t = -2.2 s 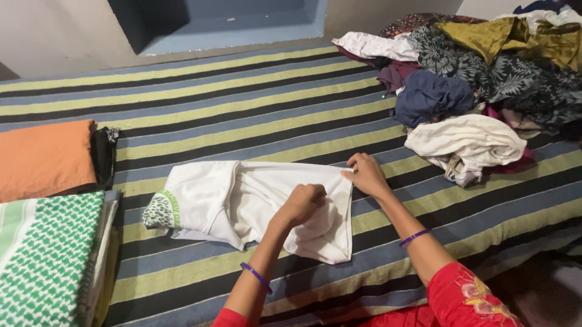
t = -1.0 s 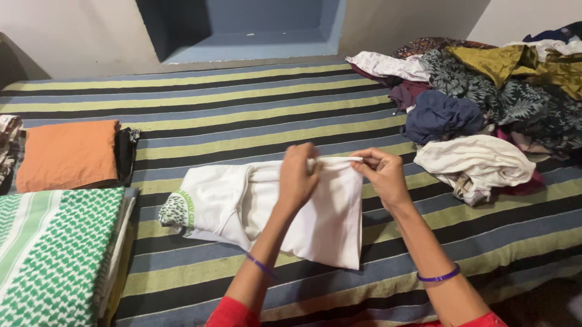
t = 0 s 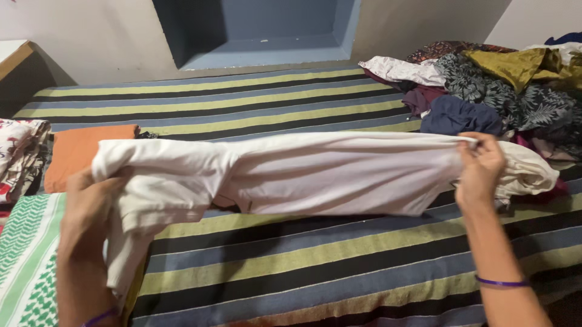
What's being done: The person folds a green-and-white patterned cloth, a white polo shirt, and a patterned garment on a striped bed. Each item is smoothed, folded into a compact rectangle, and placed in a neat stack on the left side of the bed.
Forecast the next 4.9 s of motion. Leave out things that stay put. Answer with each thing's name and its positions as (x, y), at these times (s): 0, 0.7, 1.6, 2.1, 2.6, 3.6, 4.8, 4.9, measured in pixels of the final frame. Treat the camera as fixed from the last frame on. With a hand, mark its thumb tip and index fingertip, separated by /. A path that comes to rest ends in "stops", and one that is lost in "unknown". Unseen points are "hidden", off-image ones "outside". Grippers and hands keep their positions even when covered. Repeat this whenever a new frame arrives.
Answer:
white polo shirt with green print: (273, 177) (297, 203) (298, 192) (292, 190) (293, 187) (306, 200) stops
left hand: (129, 174)/(134, 162) (197, 193)/(180, 182) (254, 182)/(258, 162) (196, 205)/(172, 204) (163, 228)/(164, 209) (200, 199)/(191, 202) (189, 201)/(161, 183) (179, 200)/(155, 187)
right hand: (457, 142)/(464, 136) (396, 162)/(407, 152) (402, 175)/(398, 151) (401, 196)/(407, 182) (424, 192)/(418, 177) (256, 182)/(257, 186) (253, 192)/(269, 178) (252, 186)/(264, 172)

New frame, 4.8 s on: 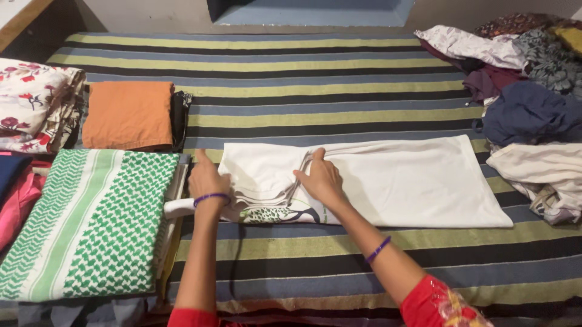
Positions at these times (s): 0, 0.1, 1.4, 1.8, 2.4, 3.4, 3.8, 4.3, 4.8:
white polo shirt with green print: (350, 183) (353, 184) (363, 192) (368, 192) (363, 190) (411, 187) (412, 183) (408, 185) (437, 181)
left hand: (228, 173)/(202, 152) (220, 172)/(198, 156) (251, 212)/(252, 192) (265, 217)/(260, 209) (250, 191)/(229, 199) (354, 190)/(334, 167) (338, 220)/(337, 193) (320, 180)/(308, 184) (411, 154)/(395, 141)
right hand: (296, 172)/(314, 159) (296, 166)/(311, 153) (288, 142)/(277, 145) (271, 200)/(266, 188) (262, 220)/(256, 192) (367, 178)/(366, 165) (367, 184)/(381, 163) (352, 185)/(371, 159) (429, 184)/(409, 173)

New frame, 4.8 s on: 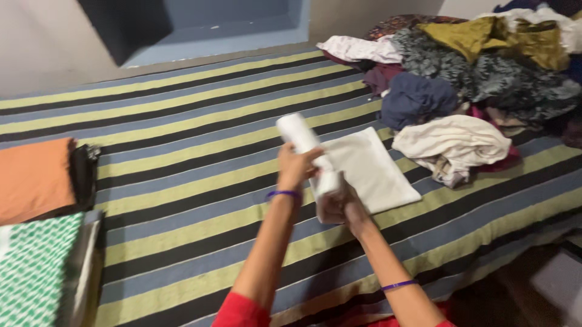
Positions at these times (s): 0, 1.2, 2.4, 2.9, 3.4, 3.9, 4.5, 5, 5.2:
white polo shirt with green print: (350, 173) (373, 171) (365, 166) (365, 168) (364, 167) (364, 163) (307, 165) outside outside
left hand: (321, 154)/(308, 145) (368, 176)/(360, 156) (367, 181)/(351, 156) (369, 182)/(353, 156) (366, 187)/(350, 160) (339, 166)/(316, 162) (286, 156)/(283, 150) outside outside
right hand: (343, 178)/(329, 171) (366, 163)/(366, 147) (376, 134)/(387, 146) (377, 132)/(384, 133) (353, 163)/(352, 143) (382, 156)/(385, 159) (331, 152)/(323, 149) (19, 268)/(45, 207) outside/(36, 263)

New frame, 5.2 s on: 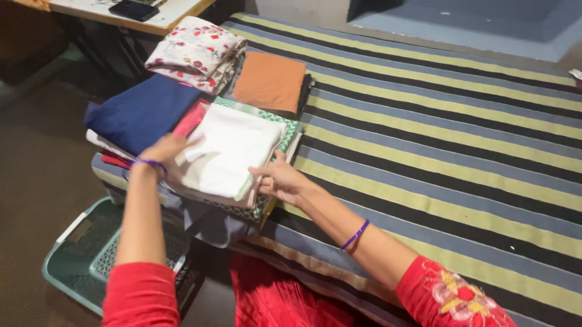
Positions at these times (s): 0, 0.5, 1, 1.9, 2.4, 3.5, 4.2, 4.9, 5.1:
white polo shirt with green print: (229, 153) (234, 148) (231, 143) (350, 140) stops
left hand: (196, 143)/(189, 137) (208, 147)/(187, 132) (249, 164)/(224, 144) (458, 132)/(448, 135) outside outside outside stops
right hand: (249, 171)/(268, 146) (255, 174)/(279, 140) (249, 160)/(249, 133) (478, 134)/(463, 137) outside outside outside outside outside

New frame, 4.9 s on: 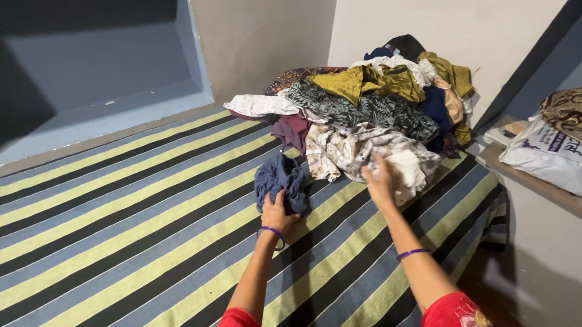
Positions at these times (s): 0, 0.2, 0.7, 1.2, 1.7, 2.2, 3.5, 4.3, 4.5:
crumpled navy blue cloth: (282, 183) (281, 184) (282, 184) (267, 175) (300, 179) (334, 184) stops
cream white cloth: (406, 172) (392, 210) stops
beige floral patterned garment: (364, 150) (369, 155) (372, 155) (343, 181) (230, 199) (180, 263) (153, 282) (163, 276) (172, 282)
left hand: (299, 218)/(283, 189) (300, 217)/(283, 188) (300, 230)/(286, 191) (302, 209)/(272, 178) (209, 219)/(183, 192) (61, 274)/(43, 253) (74, 284)/(76, 287) (208, 262)/(204, 260) (207, 280)/(200, 279)
right hand: (364, 168)/(380, 152) (332, 184)/(345, 162) (336, 178)/(343, 166) (279, 216)/(273, 220) (247, 240)/(248, 239) (259, 222)/(260, 206) (259, 235)/(251, 233) (272, 217)/(271, 200) (224, 255)/(222, 234)

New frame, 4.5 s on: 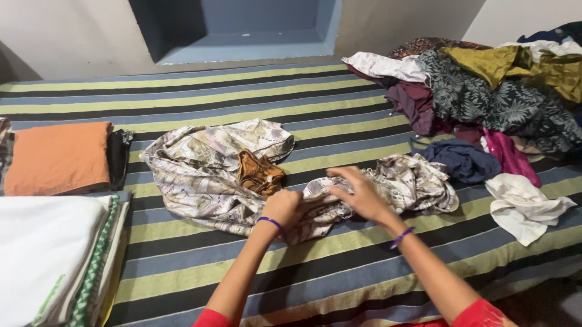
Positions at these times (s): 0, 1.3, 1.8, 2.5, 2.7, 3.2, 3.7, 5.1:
beige floral patterned garment: (277, 193) (262, 187) (263, 182) (267, 185) (263, 181) (248, 192) (237, 188) (232, 200)
small rust-brown cloth: (259, 174) (492, 121) (468, 135) stops
left hand: (302, 205)/(295, 201) (281, 189)/(272, 193) (283, 188)/(275, 186) (229, 169)/(231, 163) (171, 156)/(173, 155) (233, 178)/(220, 167) (162, 170)/(155, 171) (214, 231)/(217, 228)
right hand: (331, 187)/(332, 169) (478, 126)/(501, 113) (350, 161)/(353, 149) (328, 161)/(326, 148) (379, 121)/(373, 118) (333, 170)/(330, 169) (328, 202)/(331, 189) (319, 199)/(322, 193)

